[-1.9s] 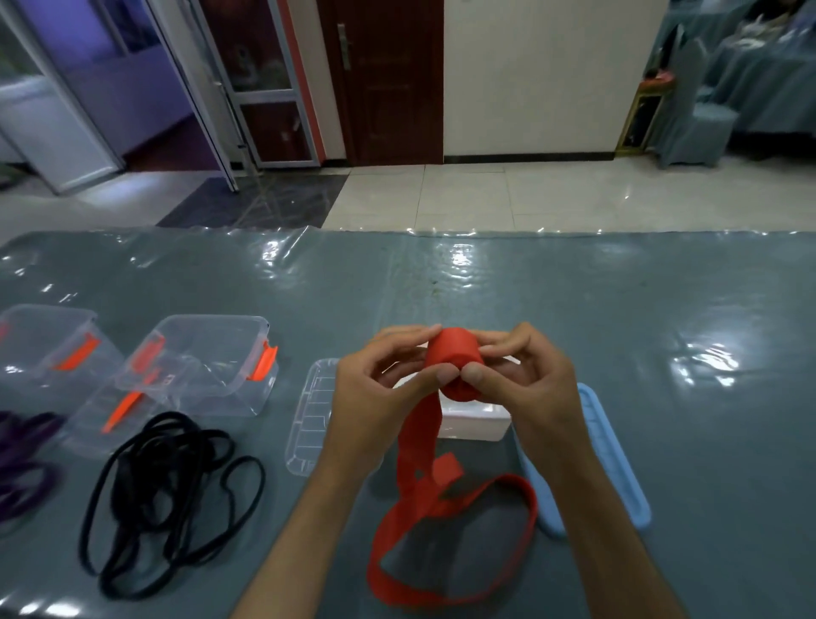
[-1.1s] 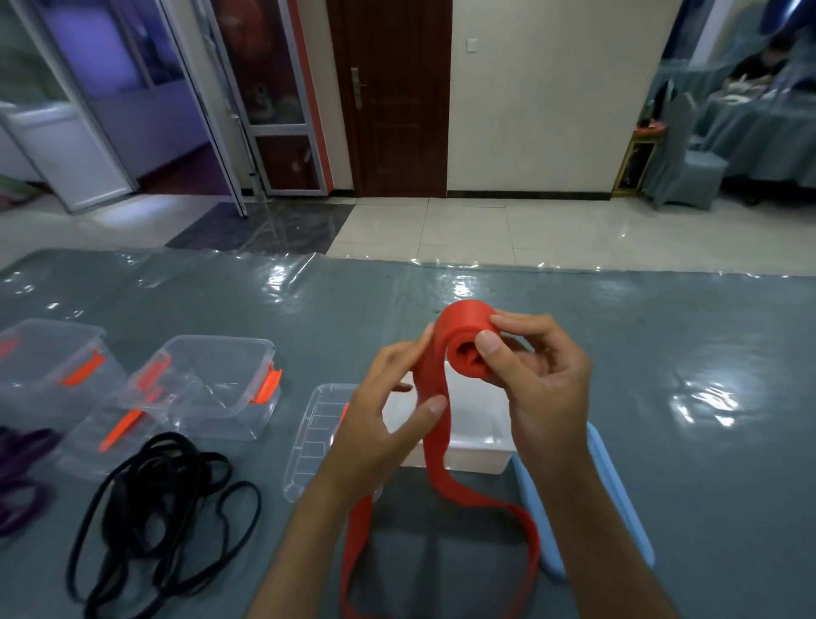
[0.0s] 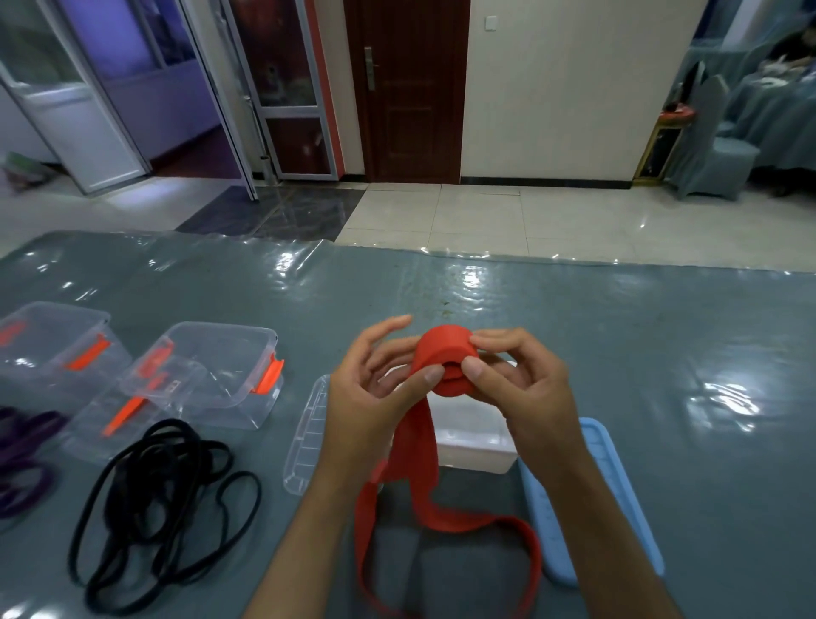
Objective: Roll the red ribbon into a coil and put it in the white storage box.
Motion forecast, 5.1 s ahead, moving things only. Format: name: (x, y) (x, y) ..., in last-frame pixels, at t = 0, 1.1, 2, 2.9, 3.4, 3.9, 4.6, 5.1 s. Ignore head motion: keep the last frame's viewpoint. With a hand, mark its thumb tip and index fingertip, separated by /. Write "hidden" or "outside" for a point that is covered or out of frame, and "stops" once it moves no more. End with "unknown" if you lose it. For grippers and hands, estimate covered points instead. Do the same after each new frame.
red ribbon: (418, 440) (428, 483) (432, 470) (424, 412) (425, 431) (448, 435) (424, 458) (412, 439)
left hand: (436, 366)/(412, 318) (458, 428)/(425, 353) (460, 400)/(438, 357) (447, 348)/(418, 301) (458, 370)/(431, 307) (471, 391)/(442, 325) (454, 395)/(431, 341) (436, 384)/(425, 327)
right hand: (465, 359)/(474, 348) (472, 412)/(471, 378) (487, 398)/(493, 362) (484, 351)/(496, 315) (487, 356)/(496, 313) (505, 382)/(512, 336) (490, 385)/(515, 344) (485, 373)/(504, 365)

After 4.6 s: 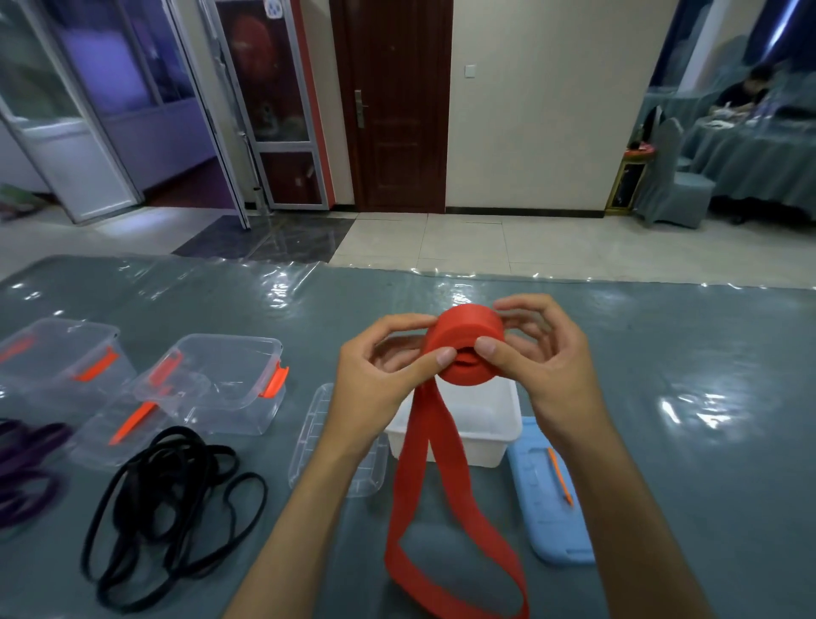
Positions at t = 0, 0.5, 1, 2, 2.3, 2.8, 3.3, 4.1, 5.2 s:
red ribbon: (431, 402) (421, 389) (435, 399) (440, 388) (437, 387) (444, 383) (457, 395) (463, 401) (503, 390)
left hand: (453, 352)/(433, 315) (439, 345)/(429, 305) (441, 342)/(438, 322) (435, 360)/(423, 332) (434, 355)/(423, 328) (433, 357)/(429, 330) (454, 386)/(426, 326) (450, 406)/(427, 348) (407, 511)/(416, 481)
right hand: (480, 339)/(498, 311) (476, 333)/(490, 330) (480, 338)/(494, 311) (461, 354)/(476, 329) (460, 355)/(476, 335) (470, 352)/(487, 341) (469, 375)/(495, 360) (482, 388)/(495, 366) (543, 351)/(542, 330)

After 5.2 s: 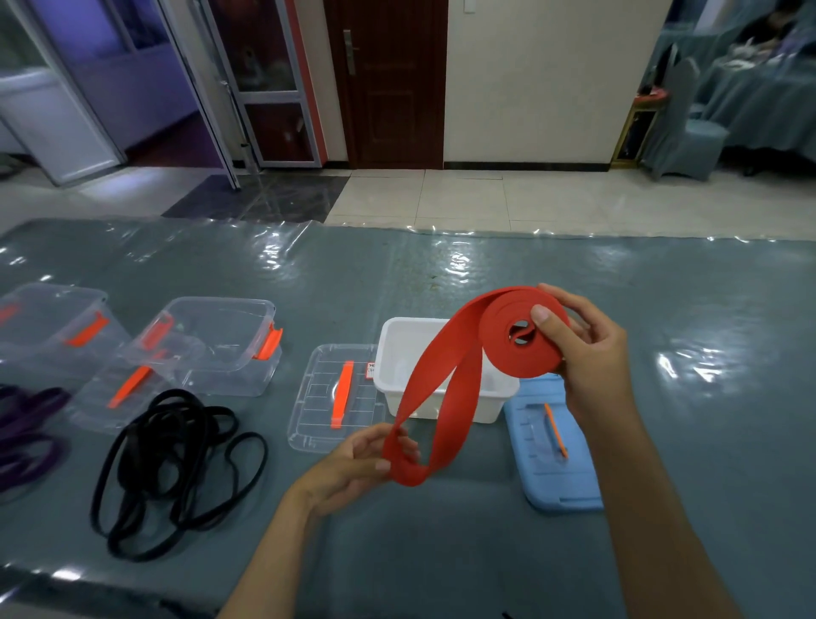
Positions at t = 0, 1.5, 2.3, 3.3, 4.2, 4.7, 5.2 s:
red ribbon: (500, 347) (455, 390) (451, 389) (454, 410) (462, 356) (457, 344) (464, 342)
left hand: (403, 467)/(412, 438) (454, 373)/(452, 341) (438, 367)/(433, 334) (435, 381)/(425, 363) (427, 351)/(412, 334) (435, 346)/(421, 325) (435, 336)/(430, 325)
right hand: (542, 304)/(542, 283) (467, 375)/(464, 331) (477, 364)/(477, 334) (465, 391)/(462, 348) (469, 338)/(494, 328) (469, 322)/(483, 318) (481, 321)/(488, 316)

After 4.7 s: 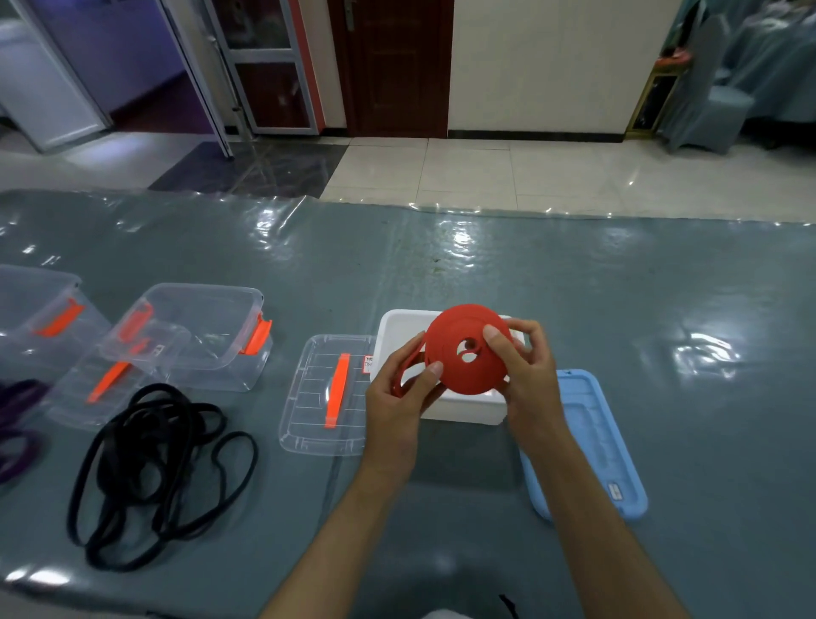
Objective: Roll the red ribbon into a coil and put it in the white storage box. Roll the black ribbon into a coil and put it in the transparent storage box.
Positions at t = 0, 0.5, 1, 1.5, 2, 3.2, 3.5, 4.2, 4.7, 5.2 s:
red ribbon: (464, 351) (471, 346) (460, 344) (446, 372) (444, 371) (397, 368) stops
black ribbon: (157, 467) (157, 467) (157, 467) (157, 467) (157, 467) (175, 467) (182, 470) (83, 455) (78, 448) (92, 437)
left hand: (440, 360)/(424, 332) (439, 343)/(434, 330) (437, 332)/(425, 329) (435, 355)/(432, 350) (427, 356)/(423, 349) (116, 461)/(123, 443) (102, 465)/(115, 445) (67, 368)/(97, 354) (50, 360)/(54, 342) (61, 351)/(72, 341)
right hand: (481, 330)/(497, 326) (494, 329)/(501, 321) (482, 339)/(488, 335) (465, 368)/(466, 378) (465, 361)/(466, 364) (241, 472)/(259, 456) (212, 487)/(237, 480) (52, 387)/(101, 379) (52, 334)/(86, 341) (86, 328)/(96, 329)

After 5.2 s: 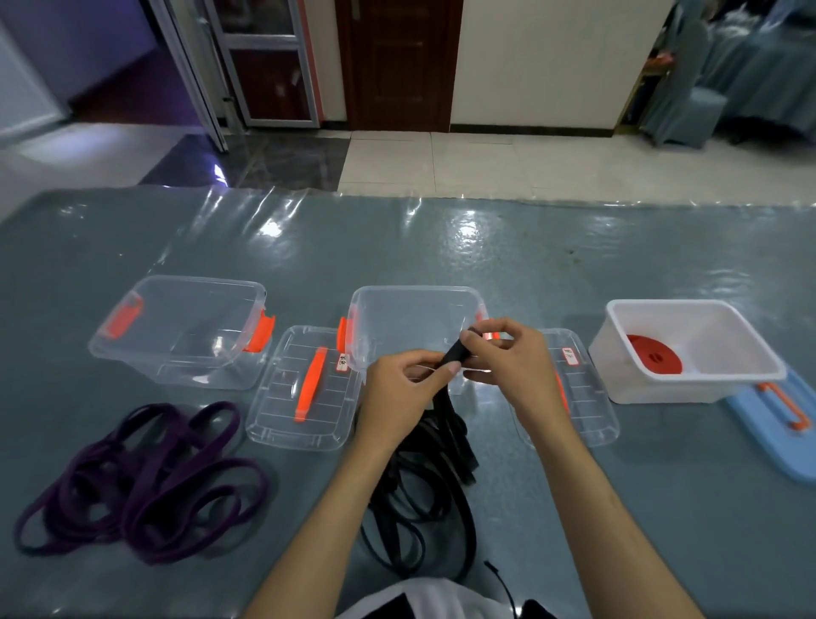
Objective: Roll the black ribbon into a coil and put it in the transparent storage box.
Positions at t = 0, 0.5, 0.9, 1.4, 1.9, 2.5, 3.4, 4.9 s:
black ribbon: (431, 453) (425, 472) (427, 491) (424, 509) (422, 518) (411, 533) (415, 515) (399, 437)
left hand: (457, 362)/(456, 351) (440, 386)/(438, 372) (463, 395)/(459, 381) (448, 399)/(439, 385) (431, 418)/(419, 392) (422, 422)/(399, 394) (424, 387)/(417, 356) (430, 312)/(430, 292)
right hand: (465, 335)/(469, 336) (460, 361)/(462, 361) (478, 370)/(488, 369) (464, 398)/(462, 412) (442, 405)/(433, 424) (439, 420)/(441, 401) (446, 386)/(463, 334) (448, 307)/(454, 302)

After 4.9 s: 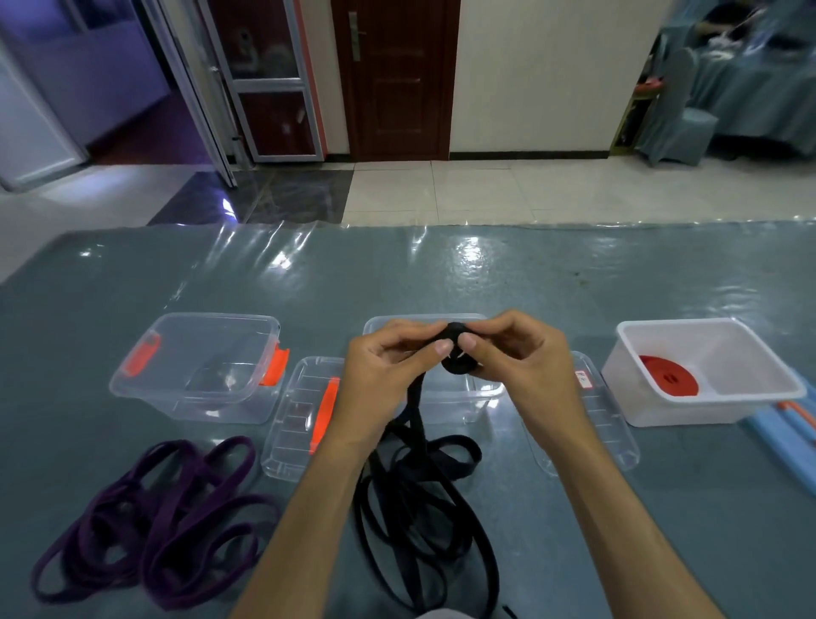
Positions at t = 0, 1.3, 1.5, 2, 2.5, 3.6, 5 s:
black ribbon: (421, 472) (434, 528) (432, 531) (435, 535) (432, 514) (415, 452) (414, 492)
left hand: (446, 345)/(445, 325) (455, 378)/(444, 353) (449, 381)/(438, 345) (450, 379)/(442, 355) (450, 347)/(438, 308) (439, 313)/(435, 290) (431, 392)/(411, 364)
right hand: (463, 341)/(469, 335) (467, 385)/(489, 368) (472, 381)/(490, 367) (481, 372)/(496, 352) (486, 333)/(510, 336) (471, 299)/(486, 288) (451, 386)/(468, 379)

